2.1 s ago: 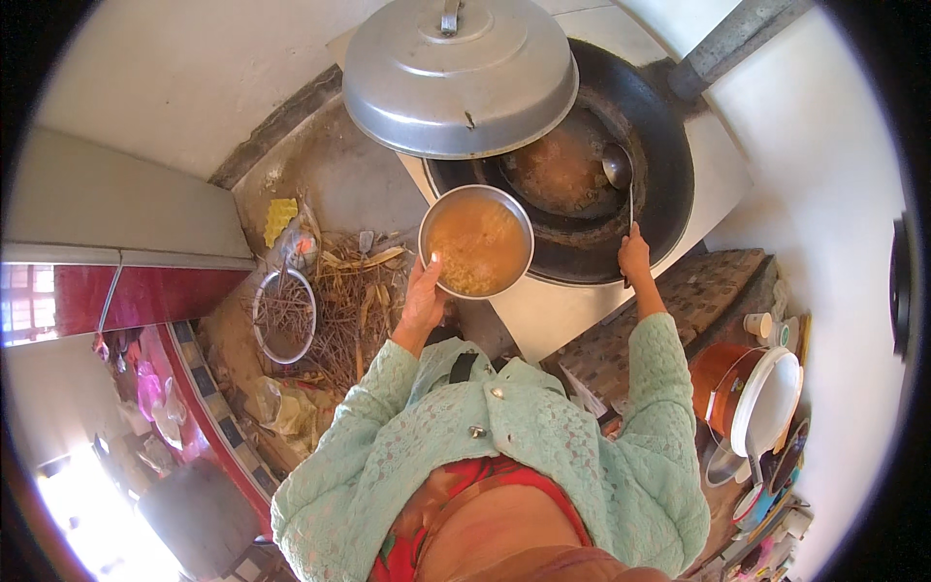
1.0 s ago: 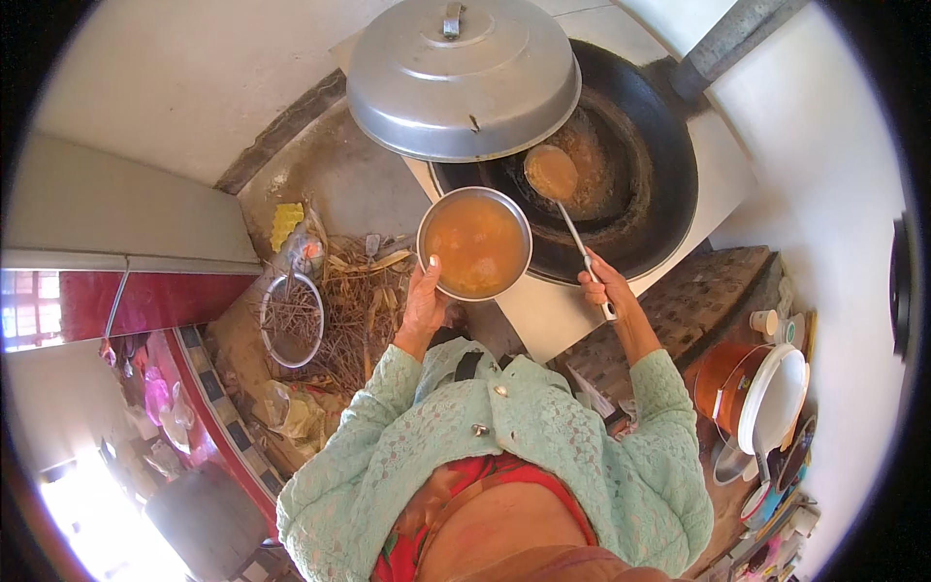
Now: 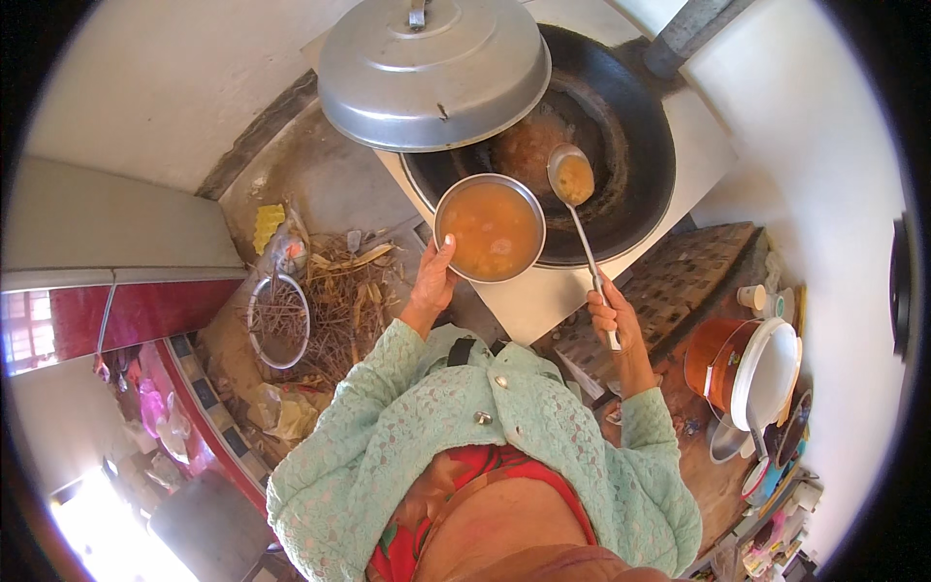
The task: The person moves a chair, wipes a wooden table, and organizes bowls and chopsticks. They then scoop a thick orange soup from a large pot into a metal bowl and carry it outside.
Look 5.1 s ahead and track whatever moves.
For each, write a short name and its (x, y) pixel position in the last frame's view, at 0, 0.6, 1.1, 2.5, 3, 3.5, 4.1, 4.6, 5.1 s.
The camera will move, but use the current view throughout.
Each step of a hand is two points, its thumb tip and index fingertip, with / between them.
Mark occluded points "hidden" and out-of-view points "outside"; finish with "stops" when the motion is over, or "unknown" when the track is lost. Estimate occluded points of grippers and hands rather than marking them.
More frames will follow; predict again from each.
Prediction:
round metal bowl: (489, 227) (500, 219) (493, 211) (449, 235) (472, 234) (488, 229) (496, 215) (496, 209) (478, 221)
long-handled metal ladle: (577, 223) (585, 217) (585, 191) (531, 189) (554, 207) (569, 215) (582, 208) (557, 220) (610, 183)
left hand: (450, 236)/(459, 226) (462, 226)/(469, 217) (451, 221)/(458, 210) (408, 251)/(417, 236) (430, 246)/(440, 231) (448, 237)/(456, 226) (458, 223)/(466, 214) (458, 215)/(465, 204) (432, 235)/(440, 222)
right hand: (610, 283)/(595, 266) (616, 303)/(610, 276) (597, 293)/(606, 258) (563, 223)/(552, 214) (587, 258)/(575, 243) (601, 275)/(589, 256) (617, 286)/(606, 261) (587, 313)/(589, 279) (606, 236)/(613, 216)

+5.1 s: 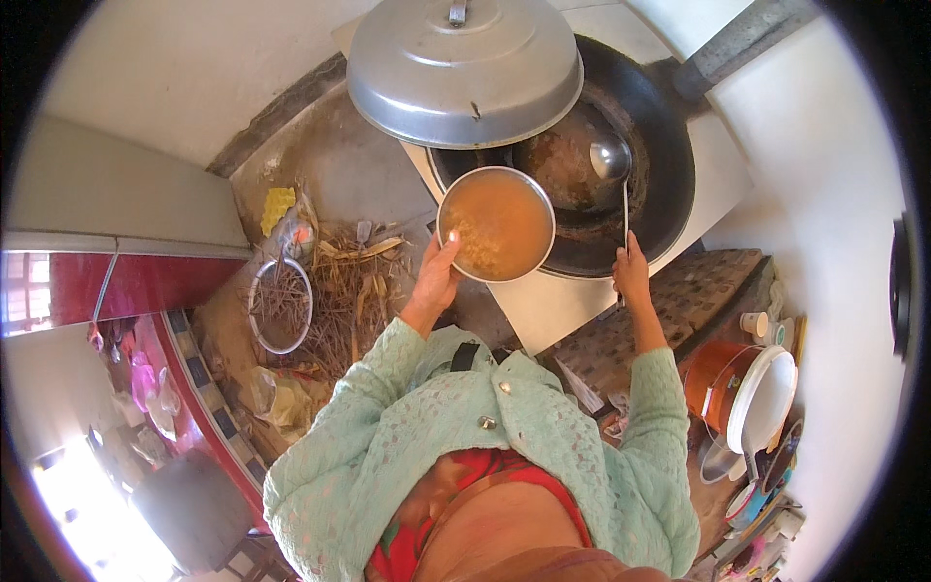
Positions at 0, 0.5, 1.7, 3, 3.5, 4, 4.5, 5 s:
round metal bowl: (496, 224) (461, 235) (485, 235) (512, 215) (482, 218) (441, 232) (435, 252) (391, 314)
long-handled metal ladle: (626, 196) (581, 184) (566, 221) (577, 215) (603, 186) (576, 193) (569, 193) (560, 203)
left hand: (450, 235)/(457, 222) (421, 250)/(429, 235) (443, 245)/(452, 230) (472, 222)/(479, 212) (440, 230)/(448, 216) (398, 247)/(407, 230) (393, 281)/(401, 260) (359, 351)/(366, 324)
right hand: (617, 248)/(626, 228) (582, 223)/(587, 211) (598, 279)/(586, 261) (595, 318)/(602, 283) (606, 266)/(615, 240) (587, 251)/(591, 227) (572, 242)/(582, 216) (571, 236)/(585, 214)

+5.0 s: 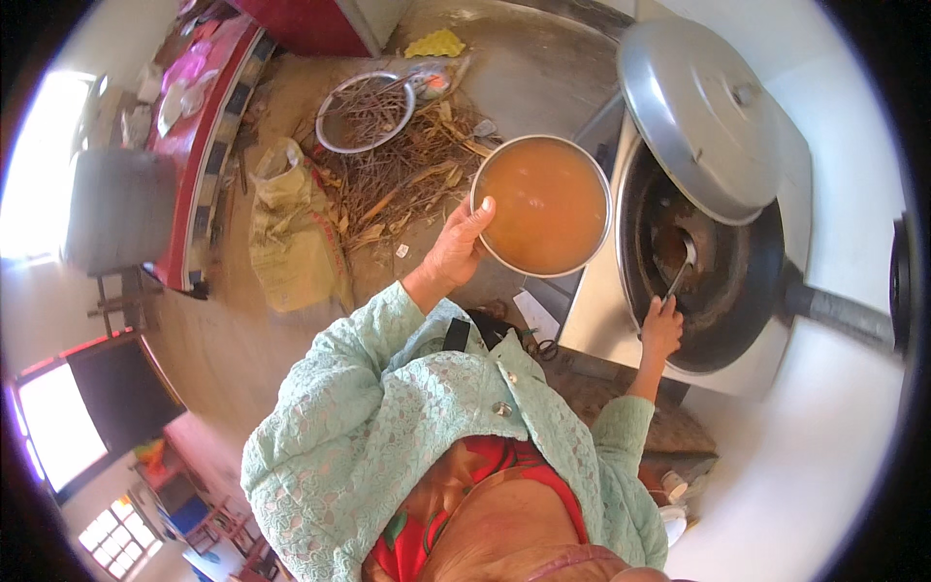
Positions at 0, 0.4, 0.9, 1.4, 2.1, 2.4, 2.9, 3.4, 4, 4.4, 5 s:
round metal bowl: (541, 205) (415, 203) (298, 237) (252, 323) (228, 426) (225, 451) (229, 486) (226, 504) (211, 518) (202, 516) (190, 521)
long-handled metal ladle: (679, 274) (646, 283) hidden hidden hidden hidden hidden hidden hidden hidden hidden
left hand: (489, 201)/(503, 189) (370, 215)/(385, 194) (274, 270)/(285, 245) (245, 357)/(252, 333) (236, 447)/(237, 434) (237, 473)/(240, 460) (241, 505)/(241, 492) (239, 519)/(239, 509) (222, 532)/(221, 524) (211, 528)/(212, 520) (196, 531)/(197, 525)
right hand: (658, 300)/(676, 298) (586, 217)/(600, 198) (516, 185)/(525, 172) (467, 165)/(478, 153) (269, 276)/(266, 257) (314, 250)/(322, 234) (207, 359)/(204, 358) (208, 361)/(211, 356) (188, 381)/(188, 375) (175, 448)/(174, 447) (193, 404)/(195, 399)

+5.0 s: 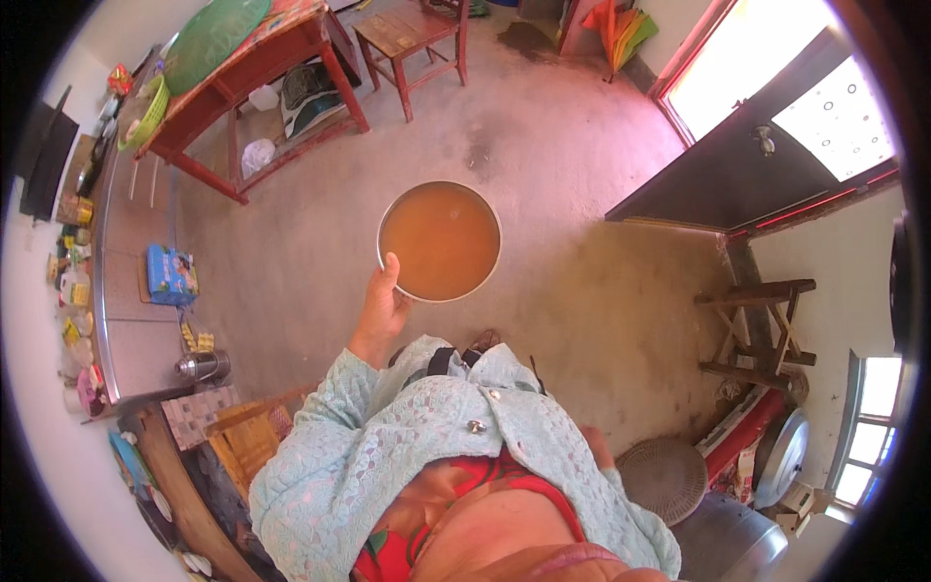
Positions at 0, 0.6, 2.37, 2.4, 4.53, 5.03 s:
round metal bowl: (439, 242) (550, 102) (665, 18) (667, 18) (744, 50) (761, 63)
red mesh door curtain: (742, 61) (742, 61) (742, 61) (742, 61) (813, 139) (824, 167)
left hand: (391, 254)/(414, 246) (516, 96)/(523, 105) (651, 4)/(651, 16) (653, 4)/(653, 16) (736, 39)/(735, 45) (754, 53)/(753, 60)
right hand: (574, 437)/(574, 438) (626, 220)/(627, 213) (682, 148)/(681, 156) (684, 147)/(682, 155) (842, 122)/(849, 114) unknown

